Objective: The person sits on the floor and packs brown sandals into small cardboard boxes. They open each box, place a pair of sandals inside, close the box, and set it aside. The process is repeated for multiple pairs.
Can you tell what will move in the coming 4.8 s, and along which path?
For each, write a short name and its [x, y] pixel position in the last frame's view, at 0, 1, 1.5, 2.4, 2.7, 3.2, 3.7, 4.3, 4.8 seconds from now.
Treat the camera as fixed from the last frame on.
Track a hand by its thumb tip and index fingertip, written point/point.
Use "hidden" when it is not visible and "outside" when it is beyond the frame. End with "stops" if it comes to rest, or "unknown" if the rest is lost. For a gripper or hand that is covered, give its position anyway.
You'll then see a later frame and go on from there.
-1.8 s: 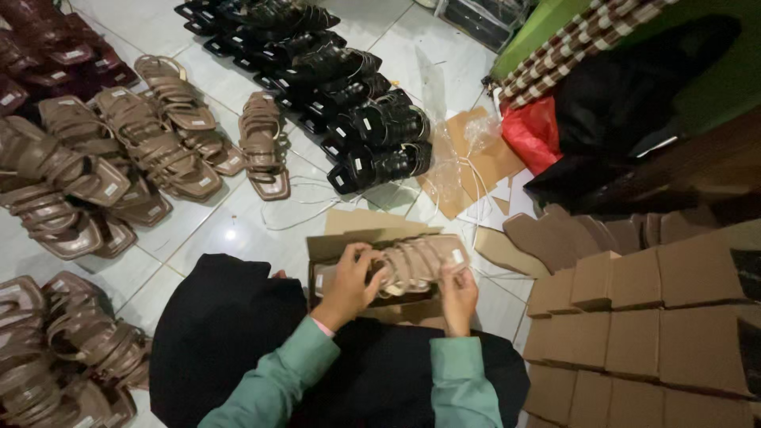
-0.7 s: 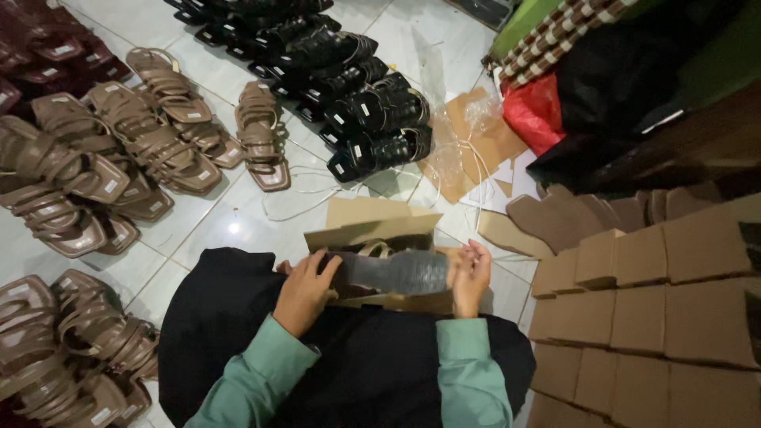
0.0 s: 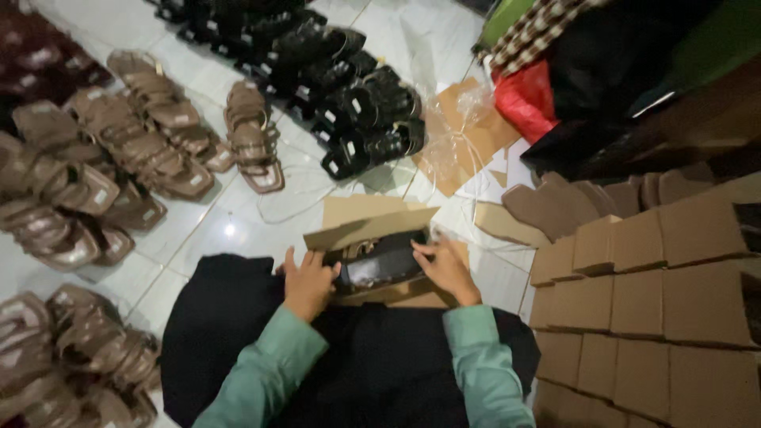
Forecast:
small cardboard shoe box: [371, 258] [390, 243] [391, 246] [385, 249] [388, 249] [388, 247] [386, 247] outside outside
left hand: [332, 287]/[336, 268] [334, 256]/[338, 222] [347, 268]/[338, 221] [344, 262]/[324, 208] [362, 275]/[373, 264] [352, 276]/[369, 264] [346, 264]/[364, 259] [351, 258]/[386, 256] [363, 271]/[385, 274]
right hand: [416, 254]/[414, 241] [434, 284]/[437, 242] [422, 273]/[439, 240] [397, 279]/[381, 256] [415, 282]/[392, 261] [421, 285]/[403, 269] [398, 278]/[390, 254] outside outside

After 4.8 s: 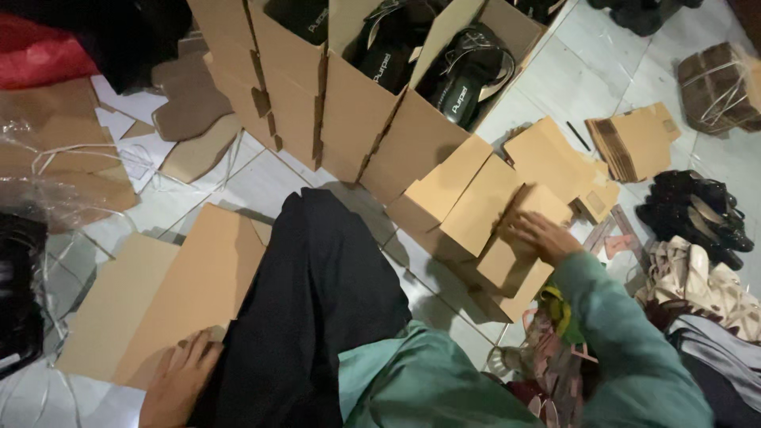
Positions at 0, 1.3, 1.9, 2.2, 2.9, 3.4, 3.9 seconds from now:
small cardboard shoe box: [190, 297] [168, 356] [170, 343] [176, 344] [157, 360] [138, 384] [120, 424]
left hand: [202, 370]/[216, 340] [148, 389]/[106, 377] [156, 376]/[153, 365] [148, 373]/[115, 367] outside/[61, 407] outside outside
right hand: [539, 250]/[508, 228] [181, 317]/[180, 302] [207, 302]/[190, 292] [202, 288]/[203, 287] [189, 290]/[184, 268] [213, 340]/[193, 329] [199, 373]/[160, 366]

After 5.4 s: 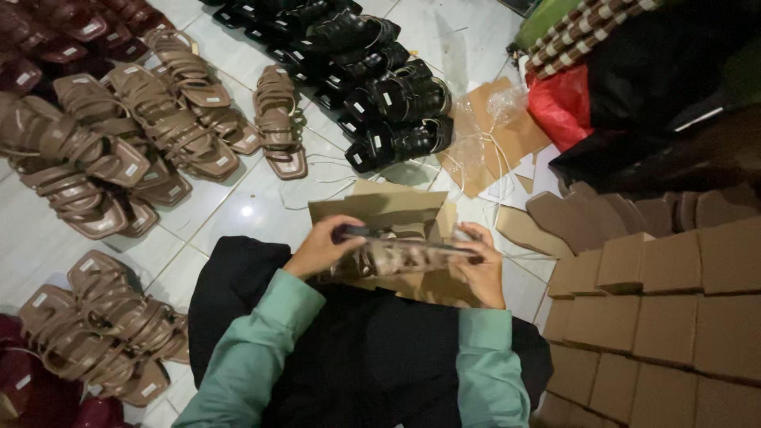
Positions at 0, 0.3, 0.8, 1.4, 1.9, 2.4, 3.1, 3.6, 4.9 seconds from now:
small cardboard shoe box: [383, 238] [383, 238] [383, 238] [407, 230] [409, 230] [414, 232] [415, 237] [413, 227] [417, 232]
brown strappy sandal with black sole: [407, 250] [382, 230] [391, 247] [406, 232] [409, 233] [409, 233] [409, 233] [409, 233] hidden
left hand: [363, 248]/[361, 226] [336, 254]/[339, 226] [342, 274]/[345, 247] [370, 246]/[373, 218] [357, 237]/[354, 203] [351, 247]/[349, 217] [367, 270]/[355, 222] [369, 249]/[355, 213] [384, 258]/[394, 244]
right hand: [452, 260]/[456, 249] [435, 247]/[422, 235] [425, 245]/[430, 228] [451, 257]/[451, 241] [472, 261]/[476, 232] [461, 266]/[463, 224] [456, 258]/[455, 231] [439, 252]/[452, 222] [434, 266]/[421, 240]

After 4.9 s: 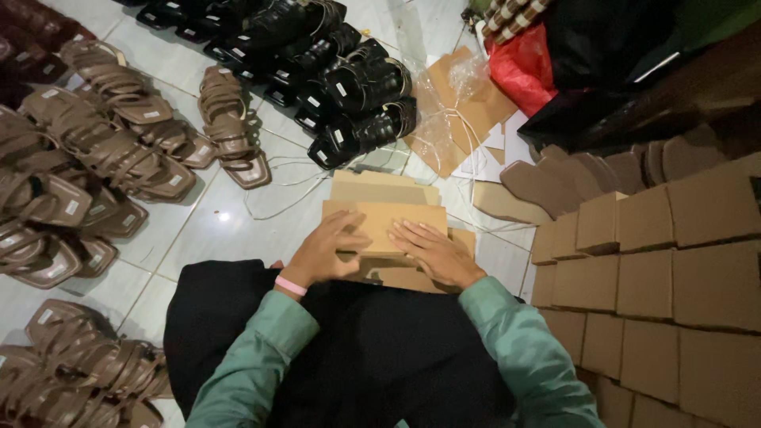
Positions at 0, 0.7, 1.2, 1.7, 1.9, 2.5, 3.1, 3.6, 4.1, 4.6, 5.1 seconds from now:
small cardboard shoe box: [384, 229] [386, 229] [389, 225] [459, 238] [613, 369] outside outside outside outside hidden hidden
small cardboard shoe box: hidden hidden hidden hidden [415, 222] [439, 227] [421, 216] [422, 213] [451, 225] [442, 251] [405, 248]
left hand: [359, 260]/[366, 244] [354, 257]/[364, 244] [356, 236]/[348, 219] [352, 227]/[352, 216] [349, 238]/[384, 236] [372, 256]/[399, 248] [363, 251]/[382, 241] [376, 248]/[388, 243] [395, 288]/[398, 262] [377, 290]/[386, 264] [368, 235]/[384, 211]
right hand: [410, 257]/[392, 235] [423, 262]/[408, 246] [416, 258]/[408, 243] [452, 246]/[449, 203] [536, 360]/[547, 329] outside outside outside outside [480, 329]/[497, 306] [430, 230]/[442, 222]

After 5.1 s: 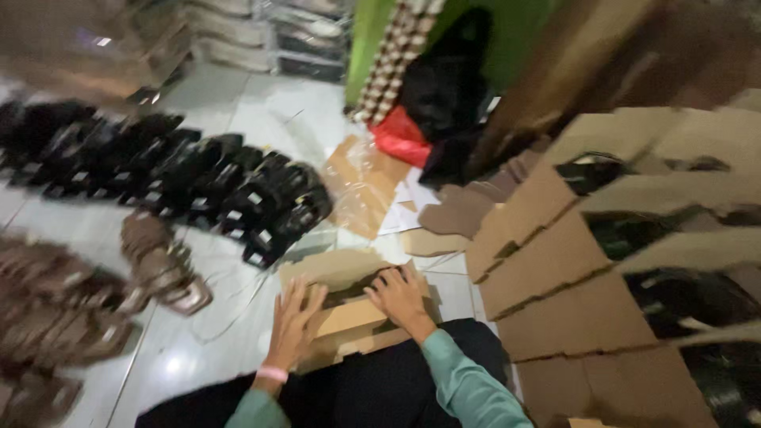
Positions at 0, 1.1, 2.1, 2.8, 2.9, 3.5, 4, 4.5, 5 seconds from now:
small cardboard shoe box: [351, 315] [369, 310] [333, 308] [329, 303] [326, 303] [326, 315] stops
brown strappy sandal with black sole: hidden hidden outside outside outside outside outside [322, 406] [413, 263]
brown strappy sandal with black sole: hidden hidden hidden hidden hidden outside outside outside [296, 308]
left hand: [314, 315]/[322, 288] [333, 320]/[322, 313] [265, 298]/[277, 302] outside outside outside outside outside [281, 314]/[287, 301]
right hand: [366, 290]/[376, 280] [417, 276]/[410, 266] [377, 335]/[373, 327] [346, 350]/[338, 325] [346, 344]/[339, 320] [349, 340]/[344, 320] [351, 393]/[333, 370] [369, 329]/[371, 328] [460, 249]/[450, 244]

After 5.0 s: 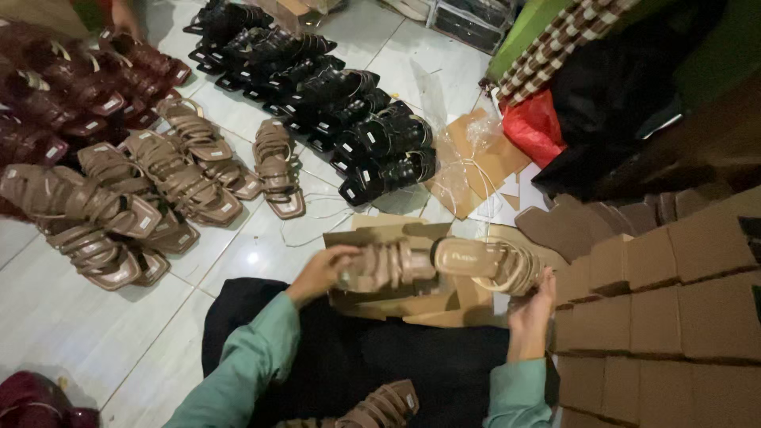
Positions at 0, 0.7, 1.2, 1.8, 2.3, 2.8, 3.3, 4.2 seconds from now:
brown strappy sandal with black sole: [490, 263] [397, 292] [391, 263] [388, 276] stops
left hand: [348, 259]/[358, 249] [359, 314]/[374, 287] [347, 291]/[354, 265] [352, 295]/[352, 278] [336, 278]/[337, 242] [350, 285]/[345, 246] [355, 288]/[344, 252] [348, 291]/[330, 241]
right hand: [548, 269]/[538, 259] [449, 266]/[450, 262] [420, 272]/[424, 261] [421, 276]/[421, 263] [447, 294]/[448, 261] [437, 301]/[439, 262] [432, 293]/[444, 264] [378, 243]/[370, 214]

